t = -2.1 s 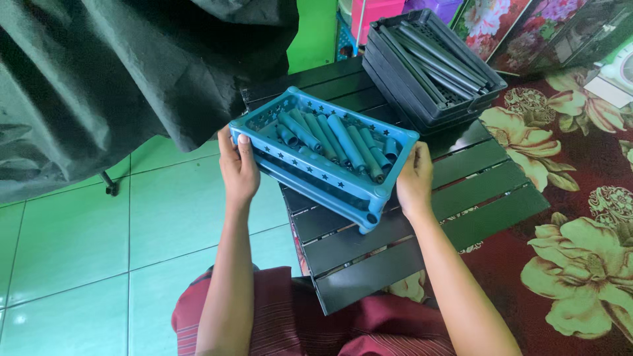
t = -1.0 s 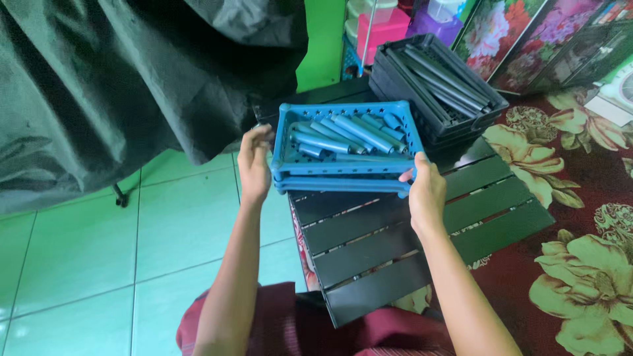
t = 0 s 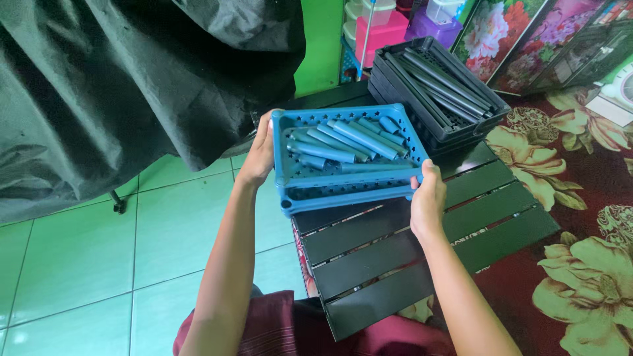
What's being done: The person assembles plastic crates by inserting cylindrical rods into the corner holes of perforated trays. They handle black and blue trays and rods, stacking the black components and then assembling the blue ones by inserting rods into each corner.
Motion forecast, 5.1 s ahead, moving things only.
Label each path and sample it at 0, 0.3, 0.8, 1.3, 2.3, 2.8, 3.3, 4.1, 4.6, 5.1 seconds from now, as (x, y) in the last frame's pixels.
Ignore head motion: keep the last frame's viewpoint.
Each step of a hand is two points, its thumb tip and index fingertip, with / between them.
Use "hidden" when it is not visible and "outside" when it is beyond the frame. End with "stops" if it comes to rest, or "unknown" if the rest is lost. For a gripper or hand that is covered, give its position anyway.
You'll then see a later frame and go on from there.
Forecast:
blue perforated tray filled with blue rods: (348, 146) (345, 143) (346, 141) (298, 118) (386, 56) (440, 75) stops
empty blue perforated tray: (348, 167) (345, 166) (345, 166) (345, 166) (368, 189) (373, 186) (375, 188) (345, 167) (336, 165) (341, 167)
short blue plastic tube: (312, 160) (309, 159) (310, 160) (270, 142) (356, 88) (415, 97) stops
left hand: (272, 122)/(284, 114) (270, 122)/(274, 107) (279, 147)/(278, 129) (236, 132)/(235, 117) (325, 66)/(318, 54) (391, 79)/(374, 71) (373, 81)/(355, 84) (353, 240)/(346, 218) (322, 226)/(318, 212) (325, 231)/(321, 218)
right hand: (432, 160)/(415, 163) (428, 161)/(411, 166) (431, 157)/(409, 171) (405, 186)/(403, 185) (428, 220)/(433, 209) (429, 217)/(436, 208) (432, 207)/(446, 202) (377, 209)/(384, 225) (395, 199)/(397, 186) (399, 196)/(402, 191)

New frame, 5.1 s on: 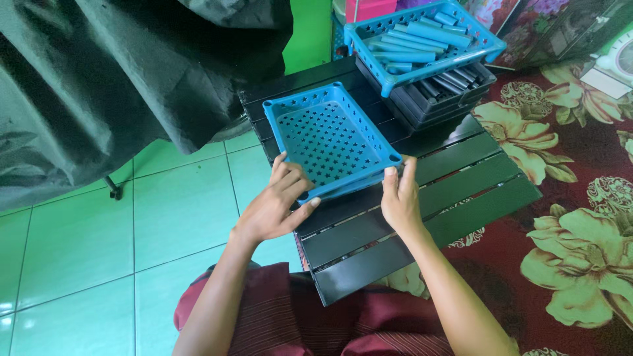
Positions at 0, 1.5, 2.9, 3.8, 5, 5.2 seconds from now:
empty blue perforated tray: (330, 140) (327, 141) (346, 163) (361, 154) (327, 157) (330, 159)
empty blue perforated tray: hidden (328, 155) (347, 187) (360, 184) (327, 173) (329, 175)
left hand: (315, 203)/(311, 191) (317, 196)/(301, 190) (257, 152)/(263, 139) (279, 157)/(274, 161) (240, 137)/(252, 140) (244, 138)/(255, 137)
right hand: (390, 167)/(393, 163) (376, 167)/(386, 167) (441, 157)/(438, 155) (442, 163)/(445, 159) (420, 171)/(409, 156) (421, 174)/(408, 158)

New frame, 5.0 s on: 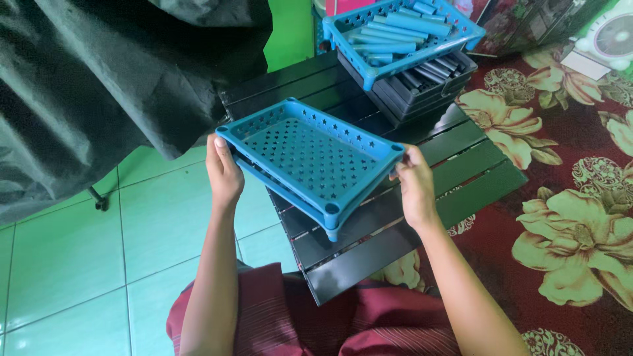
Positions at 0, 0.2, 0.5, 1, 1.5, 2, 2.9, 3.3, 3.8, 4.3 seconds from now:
empty blue perforated tray: (311, 155) (314, 156) (318, 155) (321, 151) (313, 146) (244, 116) (231, 114) (226, 112) (269, 112) (294, 94)
empty blue perforated tray: (310, 171) (312, 172) (317, 172) (320, 181) (319, 167) (311, 150) (356, 160) (390, 164) (422, 182) (389, 167)
left hand: (219, 139)/(234, 141) (224, 140)/(236, 139) (227, 141)/(237, 138) (235, 141)/(235, 142) (266, 153)/(269, 144) (226, 144)/(241, 138) (204, 145)/(212, 145) (206, 131)/(211, 141) (242, 117)/(247, 134) (259, 105)/(256, 108)
right hand: (402, 164)/(391, 149) (404, 167)/(390, 152) (404, 157)/(393, 151) (408, 149)/(395, 171) (377, 174)/(374, 176) (364, 173)/(362, 163) (413, 164)/(414, 157) (459, 154)/(458, 147) (503, 164)/(495, 153) (466, 158)/(459, 148)

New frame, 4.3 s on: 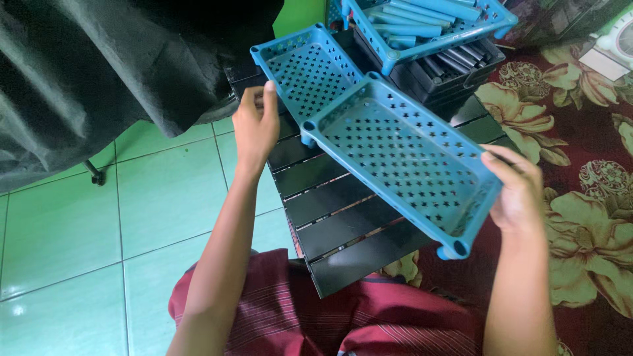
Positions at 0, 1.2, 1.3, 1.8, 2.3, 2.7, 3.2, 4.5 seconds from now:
empty blue perforated tray: (312, 76) (312, 76) (312, 76) (312, 76) (312, 76) (320, 78) (289, 81) (305, 59)
empty blue perforated tray: (404, 161) (337, 132) (340, 132) (410, 124) (405, 166) (425, 170) (426, 165) (375, 158)
left hand: (272, 86)/(267, 90) (226, 116)/(246, 113) (223, 116)/(244, 113) (324, 159)/(311, 142) (317, 132)/(310, 136) (317, 143)/(318, 125) (337, 140)/(335, 117) (320, 130)/(317, 108)
right hand: (487, 157)/(479, 147) (419, 153)/(433, 117) (423, 155)/(436, 119) (468, 145)/(483, 131) (469, 154)/(480, 146) (488, 160)/(486, 167) (489, 160)/(485, 167) (436, 170)/(443, 161)

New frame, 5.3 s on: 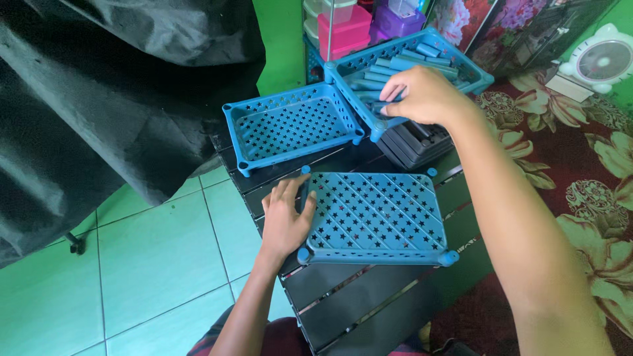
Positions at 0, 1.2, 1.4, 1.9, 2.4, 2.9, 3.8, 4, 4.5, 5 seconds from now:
empty blue perforated tray: (374, 216) (381, 225) (369, 239) (362, 243) (352, 245) (306, 249) (368, 228) (365, 225) (369, 219) (370, 221)
short blue plastic tube: (384, 108) (379, 191) (373, 195) (384, 187) (391, 191) (392, 176) (431, 126) (424, 126) stops
left hand: (314, 197)/(307, 175) (319, 209)/(301, 179) (295, 195)/(303, 182) (295, 200)/(286, 198) (264, 194)/(277, 205) (226, 199)/(229, 151) (371, 117)/(374, 121) (374, 115)/(378, 119) (368, 113)/(386, 116) (383, 126)/(388, 111)
right hand: (385, 112)/(385, 99) (381, 192)/(380, 183) (383, 193)/(379, 185) (396, 184)/(391, 186) (419, 185)/(396, 197) (419, 174)/(381, 185) (430, 137)/(433, 110) (426, 139)/(428, 112) (421, 136)/(418, 115) (416, 137)/(430, 114)

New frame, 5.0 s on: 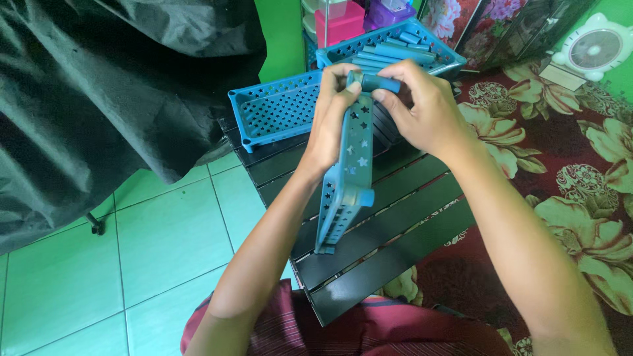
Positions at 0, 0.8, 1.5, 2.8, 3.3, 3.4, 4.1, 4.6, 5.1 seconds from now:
empty blue perforated tray: (346, 165) (351, 165) (348, 164) (347, 163) (345, 162) (347, 162) (331, 167) (363, 192) (369, 196)
short blue plastic tube: (381, 84) (385, 84) (383, 84) (381, 81) (377, 83) (380, 82) (313, 85) (306, 143) (305, 154)
left hand: (352, 86)/(358, 76) (354, 90)/(369, 74) (351, 88)/(359, 73) (358, 95)/(354, 79) (356, 93)/(356, 80) (359, 97)/(357, 83) (289, 104)/(295, 81) (303, 158)/(301, 143) (310, 161)/(304, 146)
right hand: (378, 94)/(389, 75) (383, 79)/(383, 86) (379, 84)/(381, 86) (382, 81)/(382, 71) (378, 94)/(383, 73) (379, 94)/(386, 74) (381, 163)/(387, 161) (403, 176)/(420, 158) (419, 138)/(431, 130)

